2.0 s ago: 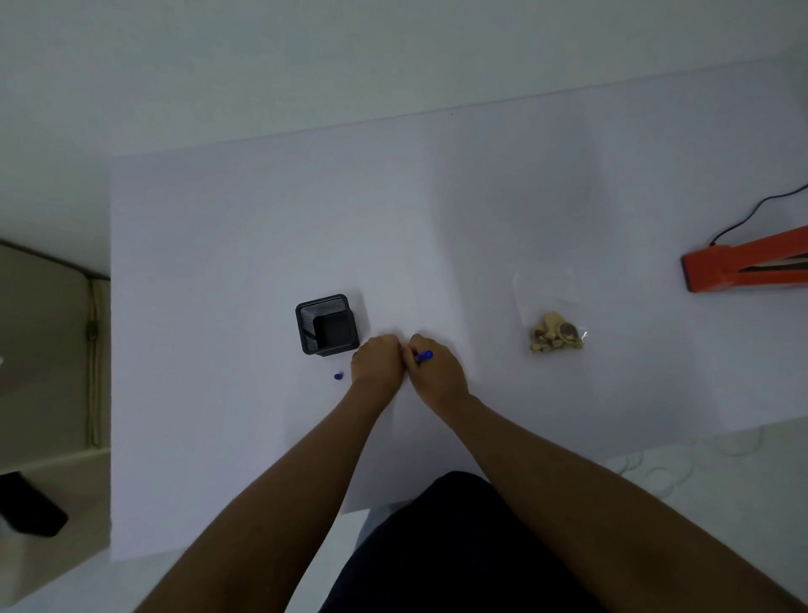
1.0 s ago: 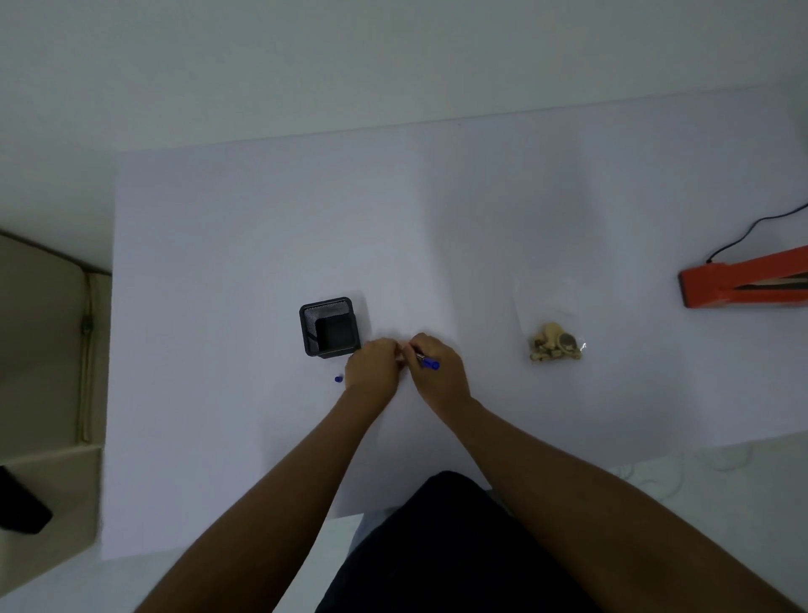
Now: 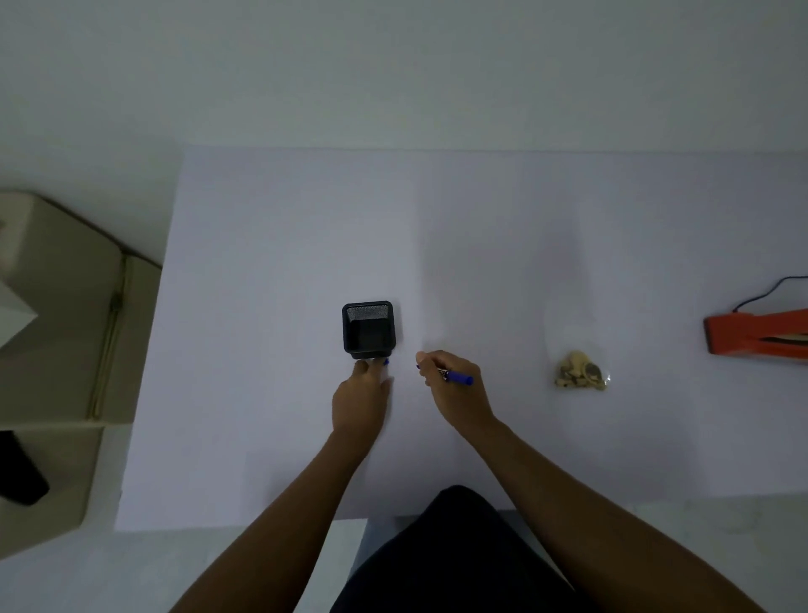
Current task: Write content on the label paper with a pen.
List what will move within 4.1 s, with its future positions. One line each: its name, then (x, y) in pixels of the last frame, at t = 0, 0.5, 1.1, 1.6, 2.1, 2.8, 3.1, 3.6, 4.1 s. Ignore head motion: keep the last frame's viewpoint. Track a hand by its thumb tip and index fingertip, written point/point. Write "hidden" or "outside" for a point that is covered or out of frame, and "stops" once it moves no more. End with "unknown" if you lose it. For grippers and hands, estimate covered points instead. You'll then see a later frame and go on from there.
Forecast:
blue marker pen: (448, 374) (453, 363) (470, 344) (468, 331) (454, 301) (335, 298) (349, 319) (353, 248) (350, 216)
small blue pen cap: (385, 363) (404, 368) (401, 327) (401, 317) (393, 306) (293, 296) (323, 308) (335, 230) (331, 199)
black mesh pen holder: (369, 329) (369, 329) (369, 329) (369, 329) (369, 329) (369, 329) (367, 325) (358, 255) (355, 225)
left hand: (386, 379)/(379, 361) (400, 373)/(403, 384) (399, 329)/(416, 330) (400, 321)/(414, 321) (378, 300)/(395, 334) (319, 286)/(316, 302) (343, 306)/(332, 317) (346, 256)/(345, 260) (347, 235)/(332, 230)
right hand: (424, 353)/(428, 374) (440, 335)/(419, 351) (455, 308)/(429, 323) (458, 292)/(429, 312) (439, 268)/(412, 301) (414, 276)/(405, 298) (389, 318)/(395, 327) (380, 256)/(382, 262) (383, 236)/(381, 233)

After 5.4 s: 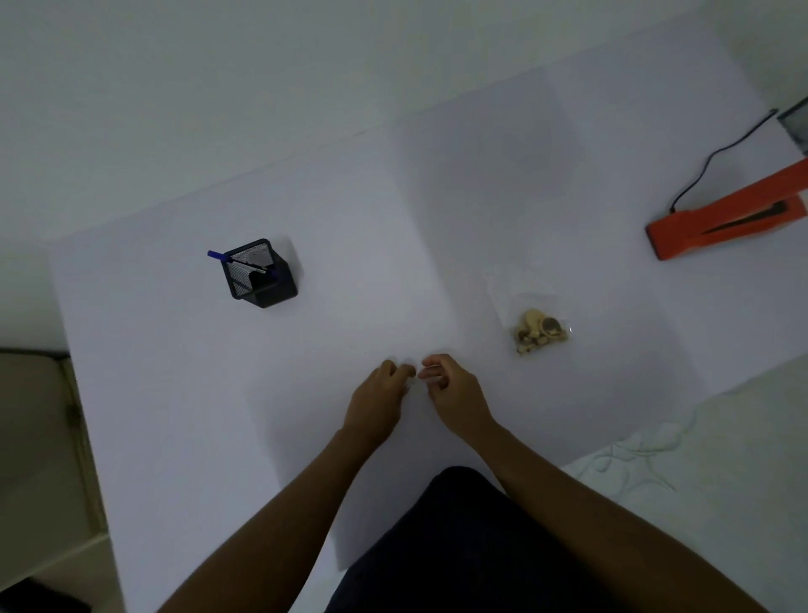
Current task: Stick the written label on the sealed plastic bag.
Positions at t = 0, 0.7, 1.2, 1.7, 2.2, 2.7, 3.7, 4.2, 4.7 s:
small white label: hidden (412, 385) (403, 360) (480, 324) (534, 300) (531, 296) stops
left hand: (401, 389)/(410, 370) (402, 385)/(400, 384) (388, 363)/(393, 366) (467, 335)/(472, 331) (520, 306)/(520, 316) (516, 301)/(513, 315) (523, 288)/(508, 301) (516, 293)/(489, 296) (515, 294)/(489, 297)
right hand: (434, 377)/(425, 365) (437, 381)/(424, 369) (425, 381)/(417, 375) (492, 329)/(492, 332) (542, 302)/(543, 306) (535, 298)/(548, 305) (531, 294)/(563, 300) (531, 295)/(559, 301) (526, 289)/(554, 300)

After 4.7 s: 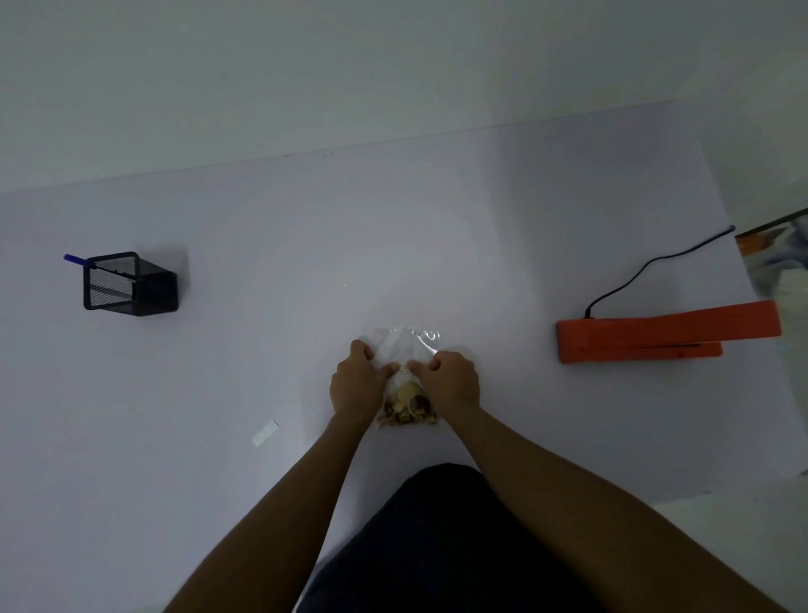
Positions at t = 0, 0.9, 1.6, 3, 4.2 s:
small white label: (404, 368) (407, 369) (409, 369) (349, 255) (349, 255)
clear plastic bag of small round pieces: (408, 384) (408, 387) (408, 387) (348, 278) (348, 278)
orange heat sealer: (651, 335) (651, 335) (651, 335) (651, 335) (627, 236)
left hand: (397, 362)/(370, 359) (393, 367)/(375, 361) (374, 375)/(364, 386) (428, 298)/(410, 290) (622, 216)/(579, 245)
right hand: (409, 361)/(433, 380) (423, 365)/(437, 383) (446, 386)/(454, 394) (447, 307)/(453, 295) (667, 294)/(666, 257)

